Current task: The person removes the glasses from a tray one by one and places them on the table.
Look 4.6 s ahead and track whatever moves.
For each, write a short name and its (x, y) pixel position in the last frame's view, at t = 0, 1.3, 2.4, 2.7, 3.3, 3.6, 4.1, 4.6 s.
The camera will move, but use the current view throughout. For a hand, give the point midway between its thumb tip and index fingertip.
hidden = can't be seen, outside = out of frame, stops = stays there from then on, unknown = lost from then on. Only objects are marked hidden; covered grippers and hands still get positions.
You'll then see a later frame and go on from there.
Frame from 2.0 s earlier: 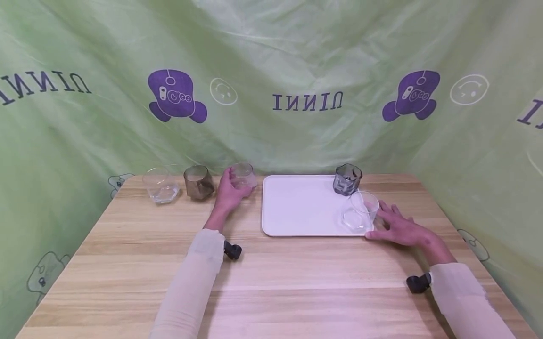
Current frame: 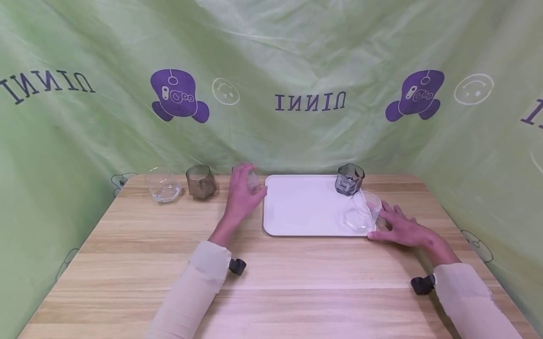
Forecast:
clear faceted glass: (362, 212) (362, 212) (362, 212) (362, 212) (362, 212) (363, 211) (362, 212) (348, 208)
left hand: (261, 178) (334, 209) (359, 210) (361, 211) (361, 213) (361, 213) (360, 213) (347, 211)

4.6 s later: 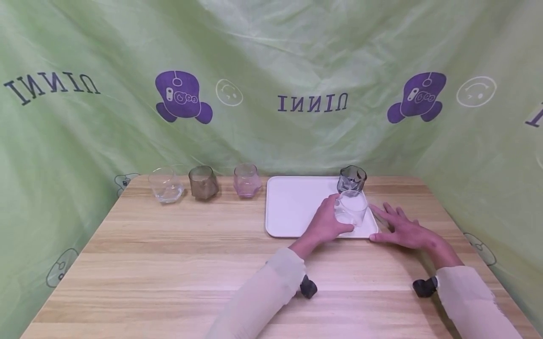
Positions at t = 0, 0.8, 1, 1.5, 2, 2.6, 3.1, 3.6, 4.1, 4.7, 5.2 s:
clear faceted glass: (350, 209) (318, 204) (308, 203) (280, 204) (245, 203) (209, 204) (184, 204) (175, 204) stops
left hand: (349, 212) (314, 204) (306, 204) (279, 205) (244, 207) (206, 207) (180, 205) (171, 207) stops

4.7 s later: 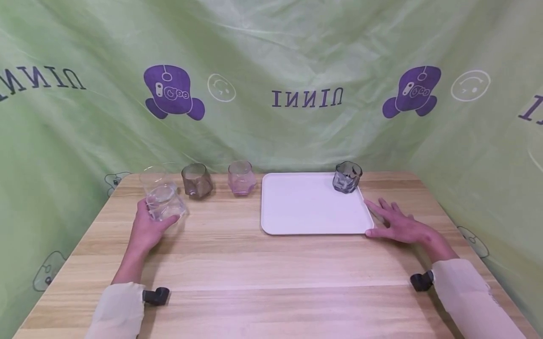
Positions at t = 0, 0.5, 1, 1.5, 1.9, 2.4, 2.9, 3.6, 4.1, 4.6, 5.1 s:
left hand: (162, 208) (160, 206) (157, 201) (168, 194) (196, 195) (228, 199) (258, 204) (307, 197) (327, 191) (337, 184) (342, 181)

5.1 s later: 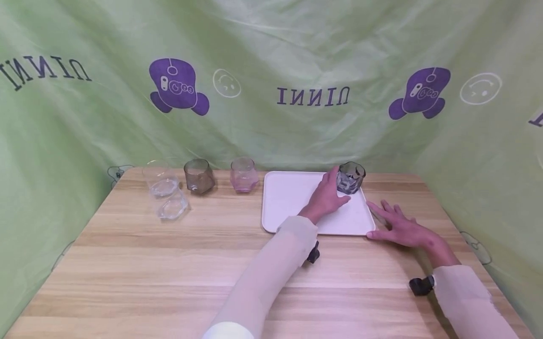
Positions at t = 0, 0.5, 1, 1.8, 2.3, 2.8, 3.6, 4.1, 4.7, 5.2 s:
dark gray faceted glass: (350, 177) (350, 177) (350, 177) (351, 177) (348, 182) (345, 187) (339, 187) (324, 188) (297, 192) (270, 195)
left hand: (345, 181) (347, 178) (350, 178) (349, 179) (348, 186) (343, 191) (337, 190) (324, 192) (297, 197) (271, 198)

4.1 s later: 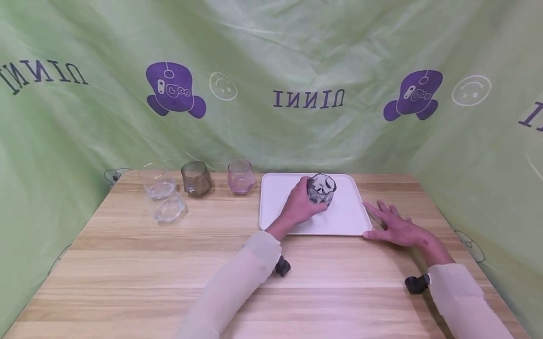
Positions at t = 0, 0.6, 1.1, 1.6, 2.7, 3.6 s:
dark gray faceted glass: (321, 189) (294, 193) (267, 196) (245, 197) (218, 200) (216, 203)
left hand: (321, 193) (294, 198) (268, 199) (245, 199) (217, 201) (214, 206)

